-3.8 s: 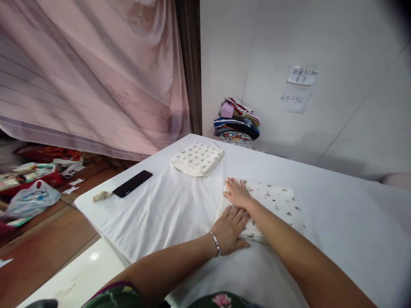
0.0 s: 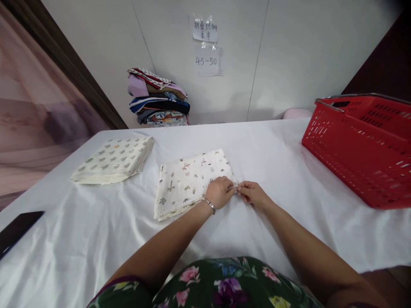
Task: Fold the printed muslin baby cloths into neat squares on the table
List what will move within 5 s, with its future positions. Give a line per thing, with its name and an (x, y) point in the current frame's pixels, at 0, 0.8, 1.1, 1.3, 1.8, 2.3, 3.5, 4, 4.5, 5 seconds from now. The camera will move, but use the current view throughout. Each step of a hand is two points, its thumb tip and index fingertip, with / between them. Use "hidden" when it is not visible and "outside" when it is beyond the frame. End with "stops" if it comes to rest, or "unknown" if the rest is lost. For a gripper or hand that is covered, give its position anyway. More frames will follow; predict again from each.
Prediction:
white muslin cloth with small colorful prints: (193, 182) (193, 181) (194, 181) (194, 181) (193, 182) (197, 183) (196, 181) (196, 181) (195, 182) (189, 168)
left hand: (234, 189)/(233, 188) (232, 187)/(231, 188) (231, 187)/(231, 188) (231, 188)/(231, 188) (233, 191)/(232, 189) (217, 200)/(214, 197) (183, 196)/(177, 184) (179, 195)/(173, 184) (167, 181)/(163, 181) (163, 163)/(154, 161)
right hand: (237, 188)/(240, 192) (237, 189)/(241, 196) (235, 190)/(241, 196) (236, 188)/(241, 194) (237, 182)/(240, 191) (234, 189)/(240, 198) (210, 184)/(212, 171) (210, 165)/(215, 155) (215, 160)/(223, 148) (212, 150)/(222, 140)

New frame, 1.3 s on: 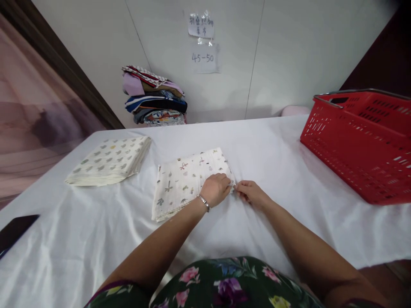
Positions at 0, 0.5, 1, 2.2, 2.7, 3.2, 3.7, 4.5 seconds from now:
white muslin cloth with small colorful prints: (191, 181) (191, 182) (196, 182) (194, 181) (194, 181) (193, 182) (186, 168) (182, 168)
left hand: (229, 187)/(229, 187) (231, 190)/(231, 188) (215, 200)/(212, 197) (180, 196)/(174, 184) (176, 196)/(171, 185) (164, 182)/(161, 182) (160, 164)/(151, 161) (149, 181)/(147, 177)
right hand: (234, 187)/(239, 193) (235, 181)/(238, 190) (232, 189)/(239, 197) (208, 183)/(210, 171) (208, 164)/(213, 154) (213, 159)/(221, 147) (209, 149)/(219, 139) (208, 178)/(205, 175)

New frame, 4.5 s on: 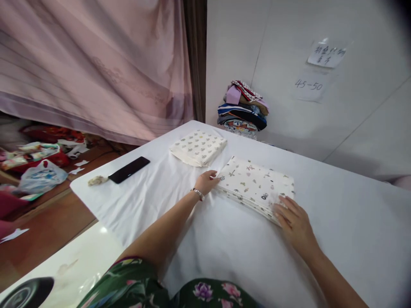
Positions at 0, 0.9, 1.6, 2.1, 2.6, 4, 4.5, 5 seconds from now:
white muslin cloth with small colorful prints: (255, 186) (255, 184) (281, 189) (259, 231) stops
left hand: (220, 179)/(218, 173) (227, 194)/(238, 189) (225, 164)/(243, 150) (232, 185)/(236, 184) (244, 188)/(242, 187) (252, 197)/(256, 186) (259, 207)/(253, 187) (250, 189)/(247, 186)
right hand: (278, 213)/(273, 206) (275, 218)/(264, 205) (335, 194)/(322, 168) (291, 199)/(285, 195) (284, 197)/(280, 198) (279, 194)/(276, 196) (260, 208)/(259, 191) (276, 197)/(272, 192)

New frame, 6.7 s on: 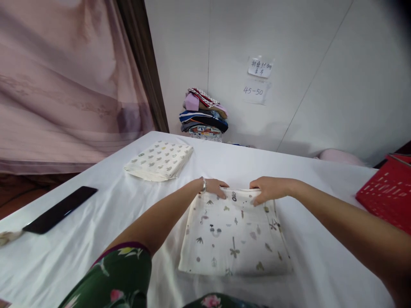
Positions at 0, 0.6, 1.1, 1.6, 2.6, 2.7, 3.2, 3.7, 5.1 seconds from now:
white muslin cloth with small colorful prints: (234, 232) (237, 170) (225, 190) (226, 191) (227, 190) (227, 190) (228, 190) (227, 192) (227, 196)
left hand: (225, 199)/(229, 189) (223, 162)/(218, 154) (211, 211)/(219, 207) (215, 215)/(220, 206) (220, 207)/(221, 205) (220, 208)/(221, 204) (219, 205)/(220, 206) (218, 211)/(220, 205) (193, 200)/(189, 192)
right hand: (256, 205)/(256, 197) (269, 167)/(262, 157) (260, 212)/(248, 209) (257, 216)/(250, 210) (263, 211)/(259, 215) (263, 211)/(258, 214) (262, 210)/(262, 216) (262, 216)/(259, 217) (253, 197)/(258, 189)

